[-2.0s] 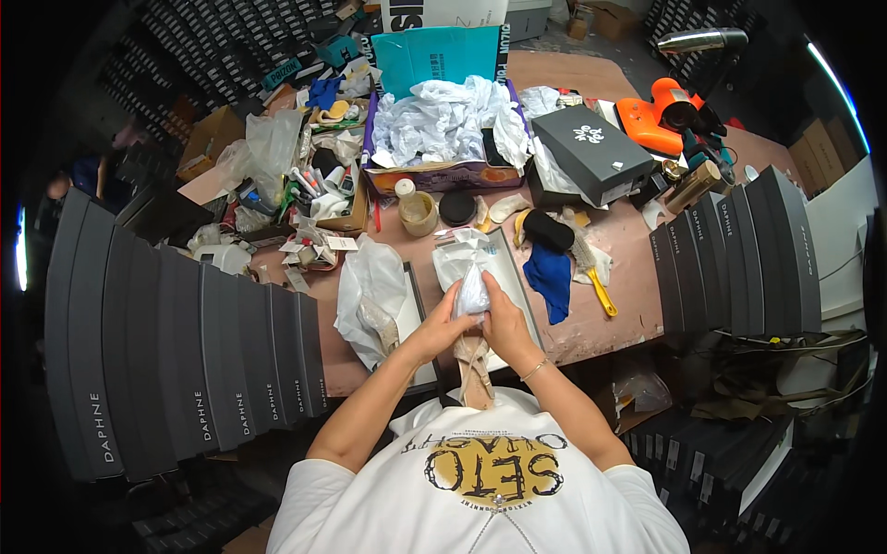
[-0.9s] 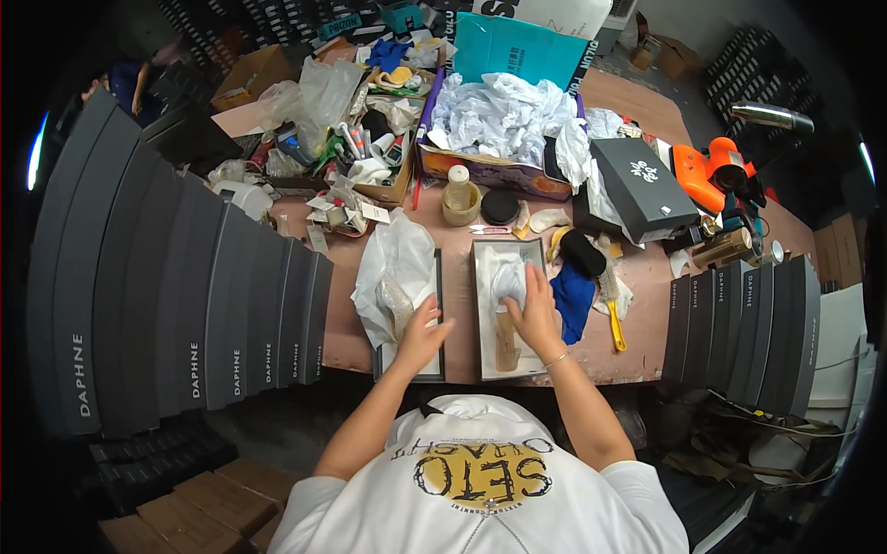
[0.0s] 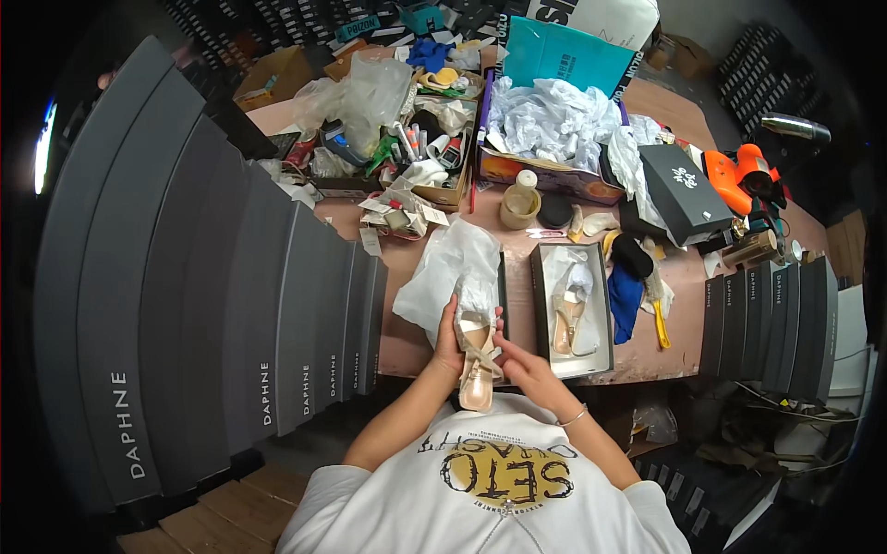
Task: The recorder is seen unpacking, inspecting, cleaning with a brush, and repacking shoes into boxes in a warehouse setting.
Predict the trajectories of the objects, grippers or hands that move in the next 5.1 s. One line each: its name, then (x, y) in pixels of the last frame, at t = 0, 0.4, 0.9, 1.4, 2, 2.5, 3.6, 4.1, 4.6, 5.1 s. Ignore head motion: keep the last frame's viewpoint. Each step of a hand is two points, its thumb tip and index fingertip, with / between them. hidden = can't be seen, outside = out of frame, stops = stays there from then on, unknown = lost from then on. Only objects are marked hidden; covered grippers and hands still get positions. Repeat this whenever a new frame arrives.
beige slingback shoe with gold buckle: (475, 346) (519, 368) (549, 380) (559, 377) (539, 368) (527, 378) (537, 376) (532, 368) (532, 371) (520, 365)
translucent white wrapping tissue: (475, 296) (493, 325) (527, 316) (525, 316) (505, 312) (539, 328) (530, 316) (513, 313) (498, 313) (467, 286)
white shoe toe insert: hidden hidden hidden hidden hidden (513, 350) hidden (575, 320) (561, 343) (561, 343)
left hand: (450, 293)/(491, 302) (483, 319)/(500, 318) (509, 350)/(525, 339) (520, 332)/(535, 328) (491, 319)/(526, 317) (485, 339)/(522, 337) (495, 342)/(521, 338) (488, 339)/(517, 337) (481, 343)/(506, 335) (454, 311)/(483, 312)
right hand: (506, 364)/(504, 330) (507, 349)/(506, 341) (571, 308)/(554, 297) (547, 351)/(546, 347) (576, 332)/(583, 304) (601, 318)/(601, 310) (531, 360)/(531, 353) (582, 337)/(580, 324) (500, 342)/(501, 352) (479, 362)/(477, 347)

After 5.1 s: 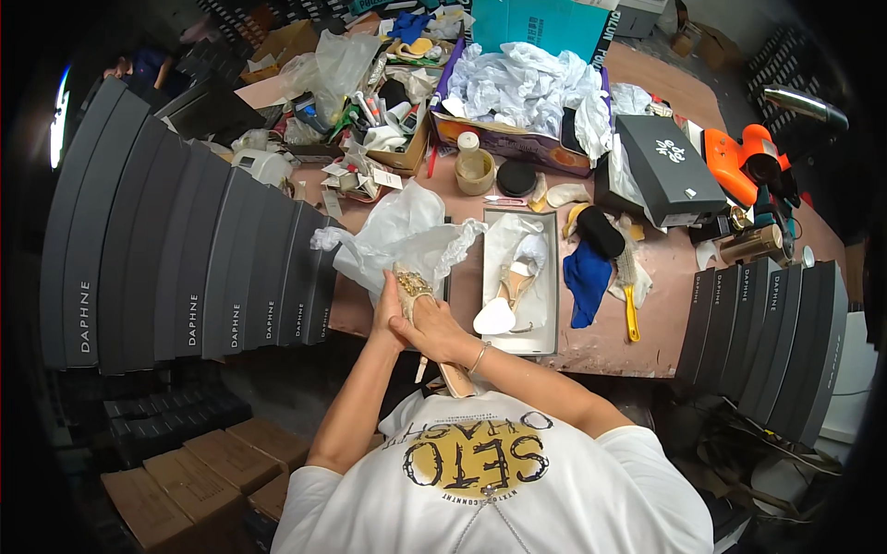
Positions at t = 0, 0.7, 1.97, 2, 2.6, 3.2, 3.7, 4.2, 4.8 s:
beige slingback shoe with gold buckle: (434, 332) (440, 332) (455, 327) (453, 326) (443, 374) (428, 378) (425, 367) (427, 372) (427, 375)
translucent white wrapping tissue: (405, 249) (435, 241) (448, 251) (448, 249) (453, 298) (424, 329) (447, 316) (470, 318) (477, 324)
white shoe toe insert: (495, 317) (510, 290) hidden hidden (448, 369) (434, 369) (432, 352) (432, 357) (433, 361)
left hand: (388, 273)/(421, 278) (404, 269)/(431, 263) (418, 269)/(445, 261) (417, 268)/(444, 260) (437, 314)/(463, 322) (412, 358)/(424, 340) (415, 359)/(426, 323) (419, 365)/(422, 326) (416, 368)/(423, 335)
right hand: (393, 324)/(408, 311) (510, 310)/(508, 293) (453, 336)/(443, 321) (453, 334)/(442, 318) (491, 335)/(491, 309) (460, 339)/(456, 307) (474, 311)/(470, 299) (500, 280)/(500, 280) (509, 284)/(507, 274)

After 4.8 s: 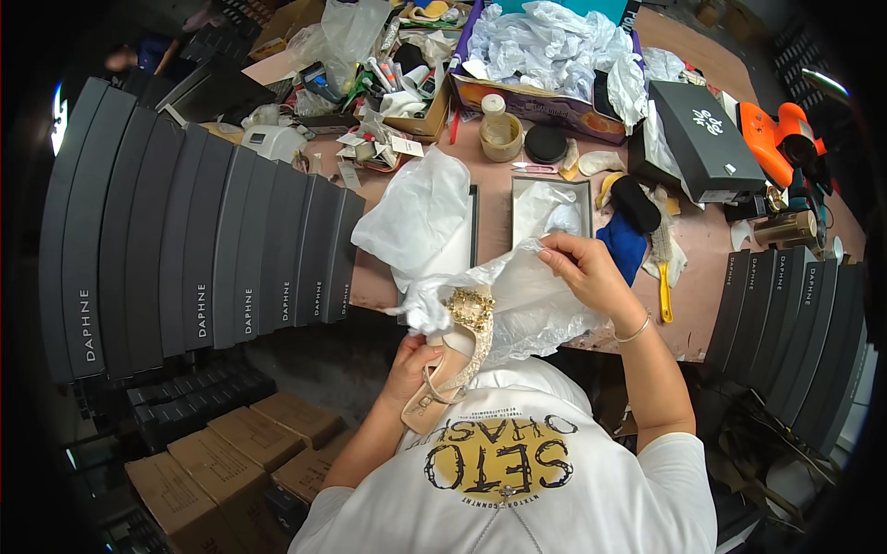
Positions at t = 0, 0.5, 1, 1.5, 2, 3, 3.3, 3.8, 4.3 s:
beige slingback shoe with gold buckle: (452, 356) (456, 358) (444, 335) (424, 327) (417, 336) (448, 304) (448, 304) (457, 316) (457, 283)
translucent white wrapping tissue: (506, 302) (505, 292) (497, 286) (457, 254) (444, 265) (495, 282) (492, 281) (499, 285) (496, 260)
left hand: (440, 349)/(448, 312) (448, 328)/(455, 293) (452, 305)/(453, 282) (424, 274)/(463, 256) (408, 290)/(454, 271) (447, 301)/(443, 276) (448, 301)/(445, 274) (459, 306)/(461, 278) (454, 276)/(446, 244)
right hand: (541, 260)/(539, 248) (501, 351)/(482, 339) (550, 335)/(540, 326) (517, 297)/(523, 237) (519, 266)/(537, 204) (538, 254)/(544, 232) (534, 247)/(542, 237) (533, 257)/(526, 248) (520, 236)/(531, 224)

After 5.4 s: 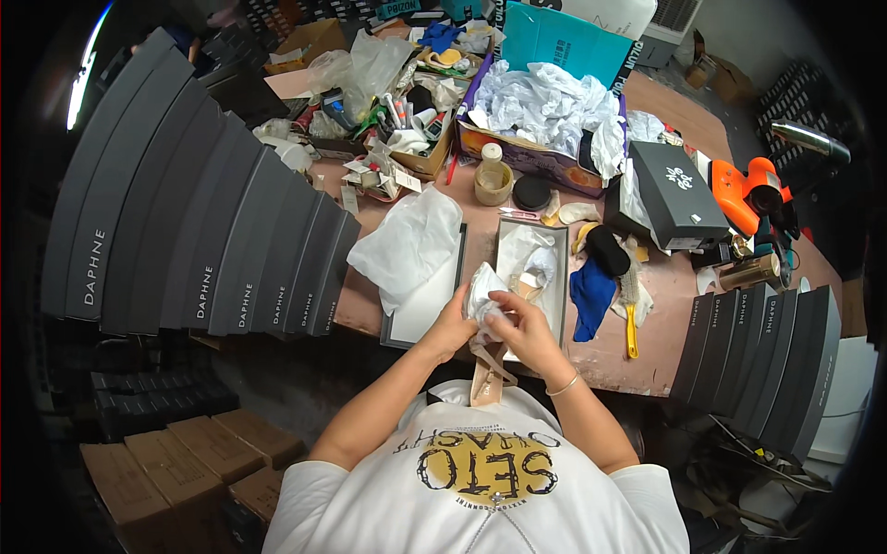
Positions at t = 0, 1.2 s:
translucent white wrapping tissue: (485, 298) (467, 300)
right hand: (490, 327)/(489, 306) (473, 313)/(480, 283)

